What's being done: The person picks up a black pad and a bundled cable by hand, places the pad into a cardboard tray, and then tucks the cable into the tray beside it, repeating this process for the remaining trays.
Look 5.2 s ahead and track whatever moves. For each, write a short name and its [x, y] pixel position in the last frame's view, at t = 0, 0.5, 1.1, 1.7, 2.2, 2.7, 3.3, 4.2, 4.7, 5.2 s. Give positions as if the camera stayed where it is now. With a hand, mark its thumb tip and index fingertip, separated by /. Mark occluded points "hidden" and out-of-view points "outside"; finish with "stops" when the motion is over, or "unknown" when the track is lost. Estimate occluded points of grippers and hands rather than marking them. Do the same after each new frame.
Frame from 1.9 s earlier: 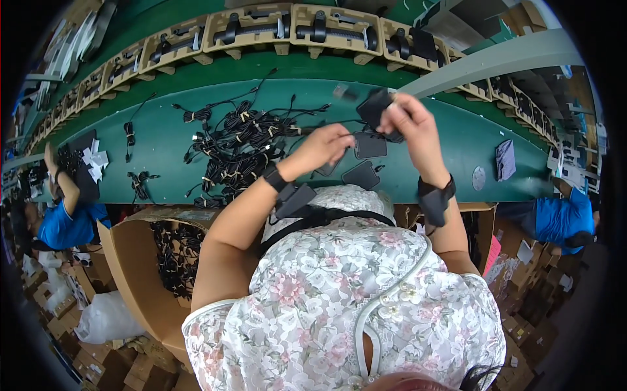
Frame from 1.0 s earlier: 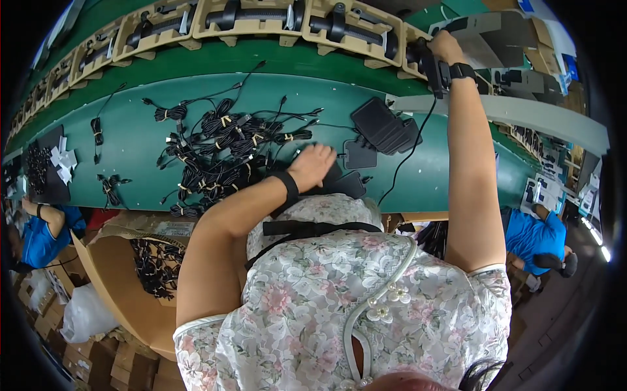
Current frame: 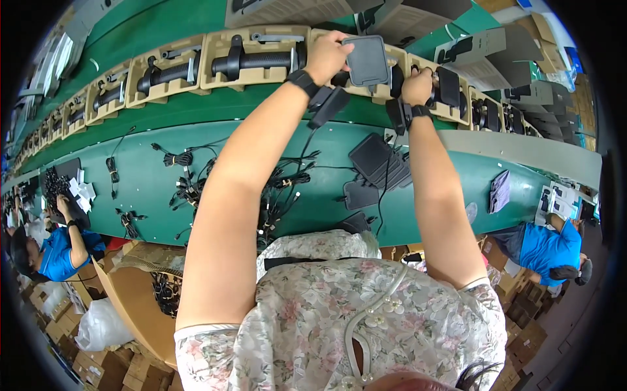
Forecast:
black square pad: [366, 61] [376, 59] [348, 56] stops
black square pad: [370, 154] [370, 154] [370, 154] [370, 154] [370, 154] [338, 150] [296, 62] [179, 99] stops
bundled black cable: [415, 71] [422, 67] [413, 57] [401, 53] [400, 74] [400, 74] [400, 74] [400, 74] [400, 74] hidden
bundled black cable: hidden hidden hidden [192, 159] [192, 159] [187, 175] [169, 187] [216, 151] [253, 191] [341, 34]
left hand: [352, 47]/[349, 44] [367, 46]/[369, 35] [293, 77]/[295, 54] [197, 175]/[196, 164] [212, 181]/[210, 166] [194, 185]/[182, 177] [178, 187]/[169, 180] [219, 166]/[225, 161] [245, 196]/[251, 187] [270, 177]/[266, 163]
right hand: [410, 69]/[419, 70] [412, 81]/[418, 70] [413, 69]/[420, 67] [405, 64]/[418, 63] [369, 82]/[369, 68] [341, 177]/[328, 148] [309, 54]/[314, 48] [213, 167]/[207, 149] [262, 191]/[253, 170] [343, 40]/[345, 36]

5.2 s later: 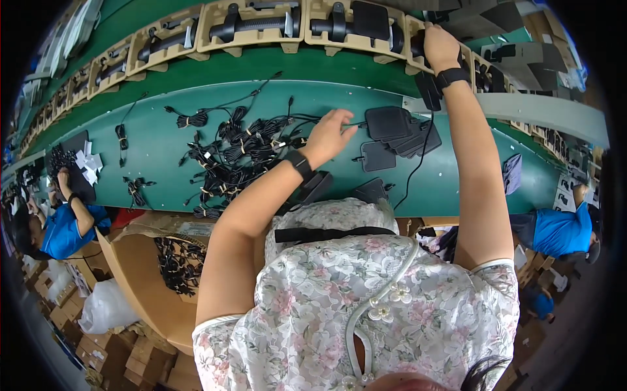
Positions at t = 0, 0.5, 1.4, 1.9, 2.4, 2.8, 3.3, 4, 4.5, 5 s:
black square pad: [387, 122] [387, 122] [387, 122] [373, 107] [251, 14] [256, 8] [266, 10] [240, 8] stops
bundled black cable: [429, 27] [438, 36] [422, 33] [422, 33] [422, 33] [422, 33] [422, 33] [422, 33] [422, 33] hidden
bundled black cable: hidden hidden hidden hidden [300, 128] [336, 54] outside [284, 24] outside outside
left hand: [352, 129]/[349, 116] [328, 149]/[326, 139] [359, 108]/[355, 93] [364, 109]/[354, 95] [255, 25]/[247, 34] [256, 12]/[248, 21] [260, 17]/[243, 19] [301, 32]/[309, 30] [231, 107]/[233, 99] [220, 125]/[223, 116]
right hand: [431, 33]/[431, 29] [430, 35]/[435, 38] [302, 152]/[295, 134] [302, 141]/[296, 126] [311, 140]/[314, 131] [345, 66]/[342, 63] outside [306, 30]/[311, 21] [348, 2]/[358, 2] [354, 4]/[362, 1]

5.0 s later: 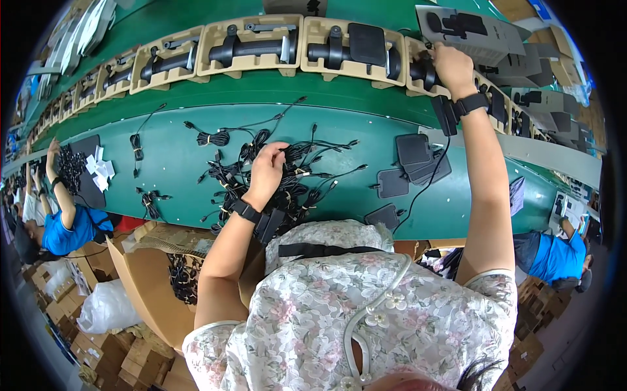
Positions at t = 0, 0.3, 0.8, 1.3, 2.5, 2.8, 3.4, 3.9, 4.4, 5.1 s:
black square pad: [413, 150] [413, 150] [413, 150] [413, 150] [255, 41] [264, 34] [282, 46] hidden hidden [285, 48]
bundled black cable: [431, 52] [426, 58] [414, 51] hidden [427, 49] [426, 50] [417, 46] [383, 52] stops
bundled black cable: hidden hidden hidden hidden hidden hidden hidden [229, 156] [294, 117] [334, 111]
left hand: [280, 154]/[283, 144] [280, 154]/[282, 146] [289, 146]/[291, 138] [392, 149]/[393, 137] [246, 30]/[246, 16] [257, 13]/[261, 2] [273, 28]/[275, 14] [257, 66]/[269, 48] [249, 74]/[269, 56] [252, 73]/[272, 54]
right hand: [430, 55]/[436, 54] [426, 64]/[433, 62] [416, 50]/[424, 52] [420, 49]/[426, 51] [424, 64]/[420, 57] [423, 67]/[422, 58] [420, 58]/[421, 54] [233, 159]/[230, 152] [291, 127]/[292, 125] [339, 117]/[334, 105]

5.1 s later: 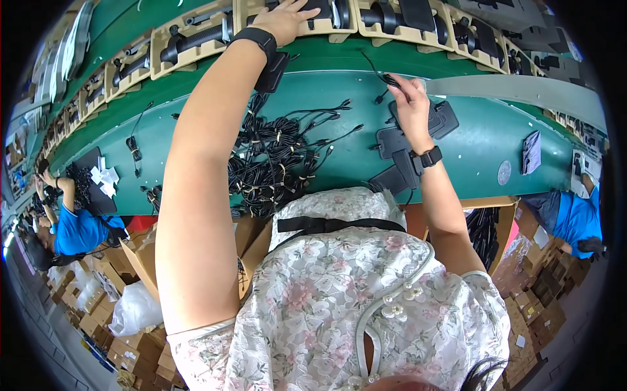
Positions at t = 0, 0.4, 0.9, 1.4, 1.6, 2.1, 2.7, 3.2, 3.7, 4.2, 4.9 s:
black square pad: [318, 8] [325, 6] [338, 7] [341, 8] stops
black square pad: [404, 114] [404, 114] [404, 114] [404, 114] [404, 114] [404, 114] [404, 114] [404, 114] [395, 100] [401, 101] [396, 119]
bundled black cable: [390, 81] [381, 84] [431, 54] [382, 84] [379, 85] [348, 114] [434, 3] [399, 3] [400, 6] [400, 6] outside
left hand: [288, 32]/[312, 12] [303, 28]/[325, 8] [316, 33]/[336, 16] unknown
right hand: [395, 89]/[390, 76] [381, 97]/[382, 86] [410, 62]/[412, 56] [378, 90]/[394, 78] [366, 99]/[382, 84] [360, 120]/[360, 112] [427, 10]/[440, 8] [398, 7]/[400, 3] [399, 5]/[403, 5] outside outside

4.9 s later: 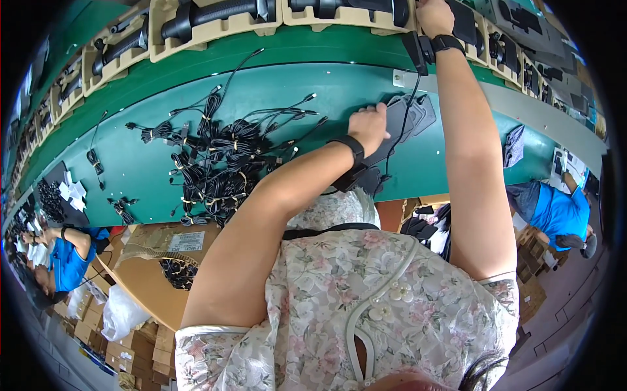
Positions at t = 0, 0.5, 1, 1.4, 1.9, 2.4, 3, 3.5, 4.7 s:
black square pad: [388, 121] [354, 119] outside outside outside outside outside outside outside
black square pad: [400, 116] [352, 112] [352, 112] [352, 112] [352, 112] [352, 112] [352, 112] [352, 112] [305, 102]
bundled black cable: [429, 4] [438, 1] [441, 3] outside [446, 4] hidden hidden hidden hidden
bundled black cable: hidden hidden hidden hidden hidden hidden [280, 107] [388, 57] [373, 63]
left hand: [386, 130]/[379, 108] [324, 119]/[325, 104] [302, 23]/[291, 35] outside outside outside [243, 21]/outside [241, 23]/outside [315, 124]/[337, 113]
right hand: outside [428, 16]/outside [444, 8]/[448, 5] outside [446, 6]/[450, 6] [366, 24]/[364, 16] [282, 119]/[282, 115] [383, 60]/[377, 50] [368, 70]/[366, 57]

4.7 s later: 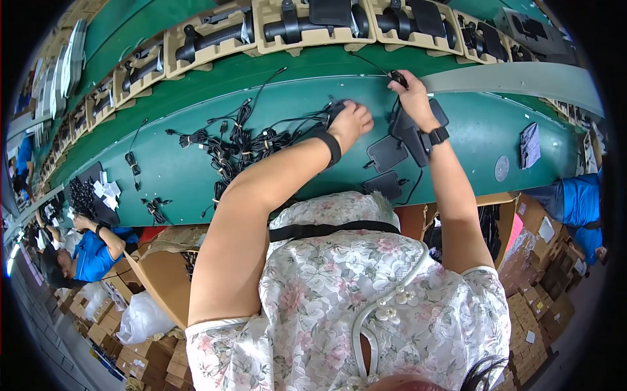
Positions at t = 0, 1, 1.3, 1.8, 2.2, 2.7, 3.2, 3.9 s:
black square pad: [340, 114] [376, 139] [365, 142] [363, 137] [301, 141] [279, 94] [248, 35] [256, 44]
bundled black cable: [398, 79] [385, 119] [372, 124] [381, 88] [394, 15] [407, 23] [417, 20] [414, 20]
left hand: [352, 130]/[369, 121] [356, 130]/[363, 127] [348, 142]/[350, 140] [347, 136]/[350, 132] [283, 147]/[282, 144] [261, 103]/[260, 95] [224, 47]/[240, 31] [257, 48]/[251, 36]
right hand: [394, 85]/[392, 75] [380, 122]/[374, 110] [398, 120]/[386, 105] [395, 94]/[390, 80] [397, 15]/[403, 11] [411, 24]/[412, 21] [408, 28]/[410, 25] [413, 21]/[420, 19]

